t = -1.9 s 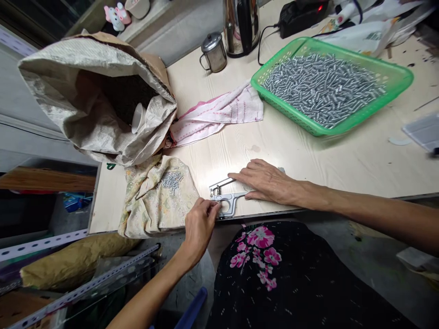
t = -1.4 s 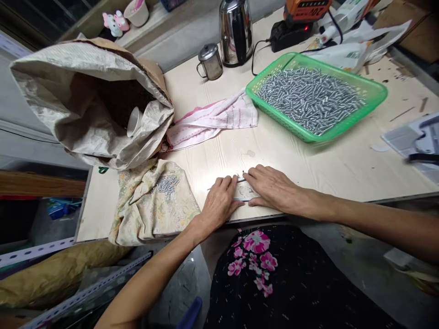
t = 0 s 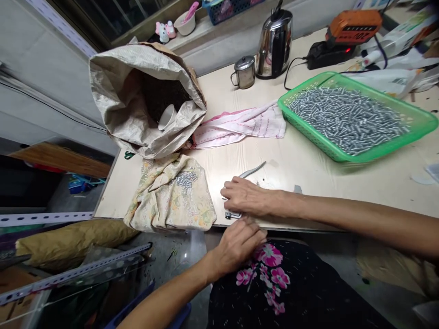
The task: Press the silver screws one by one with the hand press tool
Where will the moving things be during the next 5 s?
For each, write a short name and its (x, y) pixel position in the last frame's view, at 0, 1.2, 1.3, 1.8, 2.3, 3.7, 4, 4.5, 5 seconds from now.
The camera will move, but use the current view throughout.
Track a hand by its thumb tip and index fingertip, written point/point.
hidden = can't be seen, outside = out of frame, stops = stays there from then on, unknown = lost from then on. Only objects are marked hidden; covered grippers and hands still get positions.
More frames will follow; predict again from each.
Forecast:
silver hand press pliers: (237, 196) (244, 199) (242, 200) (239, 201) (240, 202) (240, 204) (241, 204) (251, 198) (253, 195)
small silver screw: hidden (185, 189) (192, 189) (226, 207) (227, 209) (227, 216) (227, 216) hidden hidden
left hand: (261, 239)/(267, 232) (186, 190)/(184, 190) (195, 193)/(193, 190) (228, 206)/(224, 209) (228, 208)/(226, 211) (231, 213)/(226, 218) (229, 212)/(225, 218) (251, 205)/(254, 184) (256, 199)/(251, 197)
right hand: (232, 204)/(237, 207) (254, 210)/(255, 208) (256, 206)/(255, 207) (258, 201)/(257, 210) (257, 201)/(257, 209) (253, 206)/(249, 182) (253, 204)/(255, 191) (261, 207)/(258, 188) (259, 193)/(263, 197)

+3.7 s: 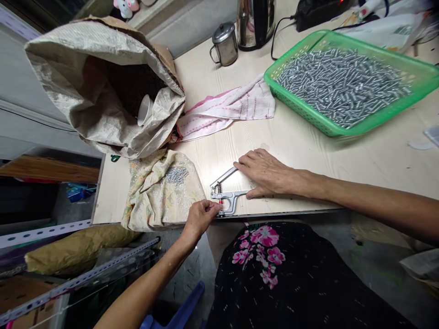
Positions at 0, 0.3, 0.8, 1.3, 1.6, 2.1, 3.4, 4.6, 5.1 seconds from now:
silver hand press pliers: (232, 195) (232, 195) (242, 188) (244, 184) (244, 178) (231, 171) (228, 173) (235, 181) (231, 179)
small silver screw: (221, 207) (221, 208) hidden hidden hidden (220, 181) hidden hidden hidden
left hand: (223, 205)/(220, 210) (222, 204)/(219, 210) (243, 194)/(244, 172) (247, 187)/(243, 186) (247, 181)/(244, 168) (258, 187)/(254, 171) (183, 176)/(186, 177) (223, 188)/(224, 186) (224, 187)/(222, 190)
right hand: (246, 195)/(239, 171) (245, 193)/(245, 179) (253, 195)/(249, 176) (250, 181)/(254, 185) (249, 177)/(251, 170) (248, 143)/(250, 143) (280, 133)/(277, 125) (247, 186)/(247, 189) (242, 172)/(244, 178)

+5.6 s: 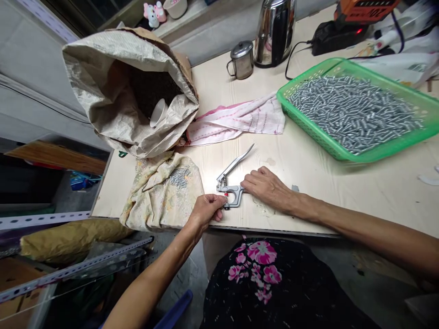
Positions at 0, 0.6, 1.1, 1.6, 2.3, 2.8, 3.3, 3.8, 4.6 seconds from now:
silver hand press pliers: (237, 189) (238, 195) (238, 196) (238, 197) (239, 201) (239, 201) (250, 192) (250, 194) (234, 202)
small silver screw: (226, 200) (228, 206) (228, 208) (228, 209) (228, 214) (227, 213) hidden hidden (223, 215)
left hand: (230, 198)/(225, 203) (233, 205)/(228, 210) (233, 206)/(228, 211) (234, 207)/(228, 212) (234, 211)/(228, 217) (227, 207)/(224, 213) (249, 201)/(250, 179) (250, 199)/(248, 197) (266, 247)/(253, 211)
right hand: (246, 186)/(247, 190) (245, 200)/(242, 185) (249, 198)/(239, 169) (250, 199)/(243, 174) (250, 205)/(240, 175) (248, 202)/(242, 184) (262, 202)/(257, 181) (257, 194)/(261, 195) (237, 171)/(239, 171)

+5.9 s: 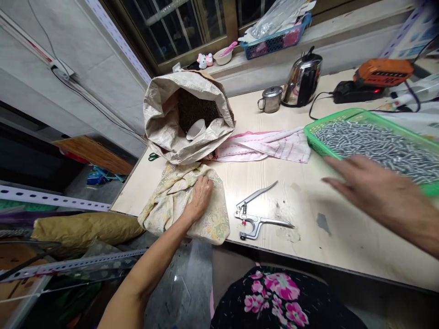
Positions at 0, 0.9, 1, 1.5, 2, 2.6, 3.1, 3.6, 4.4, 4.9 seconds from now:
silver hand press pliers: (257, 219) (257, 219) (257, 219) (257, 219) (257, 220) (258, 220) (258, 219) (257, 219) (269, 215) (272, 212)
small silver screw: hidden (217, 199) (215, 200) (207, 201) (228, 222) (245, 227) (244, 228) (244, 228) hidden hidden
left hand: (209, 185)/(213, 188) (221, 200)/(217, 202) (220, 203)/(215, 204) (209, 201)/(209, 205) (228, 223)/(226, 221) (249, 226)/(242, 230) (248, 228)/(244, 232) (246, 228)/(242, 232) (268, 225)/(271, 200) (272, 217)/(270, 210)
right hand: (312, 188)/(304, 170) (219, 199)/(218, 200) (213, 199)/(215, 200) (204, 199)/(206, 202) (264, 222)/(267, 221) (276, 222)/(277, 230) (276, 221)/(277, 230) (274, 225)/(263, 193) (280, 229)/(280, 208) (279, 212)/(281, 212)

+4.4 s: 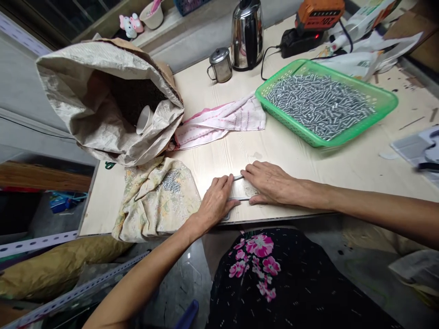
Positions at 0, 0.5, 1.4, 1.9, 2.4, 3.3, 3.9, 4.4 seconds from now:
silver hand press pliers: (237, 191) (239, 188) (221, 195) (221, 204) (225, 203) (226, 202) (226, 202) (235, 192)
left hand: (239, 201)/(237, 176) (240, 192)/(238, 186) (203, 224)/(207, 217) (180, 200)/(183, 196) (214, 210)/(212, 213) (218, 213)/(213, 222) (216, 212)/(213, 219) (236, 200)/(236, 179)
right hand: (249, 200)/(246, 181) (246, 186)/(248, 185) (213, 214)/(218, 215) (259, 129)/(253, 132) (238, 204)/(238, 206) (236, 206)/(230, 187) (240, 200)/(231, 185) (246, 200)/(240, 181)

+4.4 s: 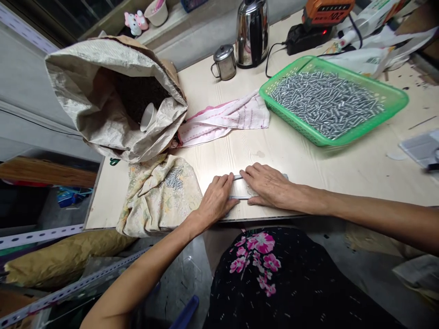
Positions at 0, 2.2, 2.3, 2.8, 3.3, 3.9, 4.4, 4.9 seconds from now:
silver hand press pliers: (237, 190) (226, 192) stops
small silver screw: hidden hidden hidden (175, 191) (174, 196) (190, 202) (215, 203) (217, 204)
left hand: (238, 198)/(238, 177) (177, 189)/(180, 189) (176, 188)/(180, 190) (173, 192)/(175, 190) (172, 197)/(174, 195) (190, 202)/(192, 203) (216, 201)/(215, 205) (219, 203)/(217, 209)
right hand: (248, 198)/(242, 179) (288, 129)/(278, 111) (264, 150)/(260, 139) (180, 191)/(172, 190) (175, 198)/(176, 199) (218, 192)/(222, 193) (240, 190)/(240, 196) (237, 195)/(236, 186)

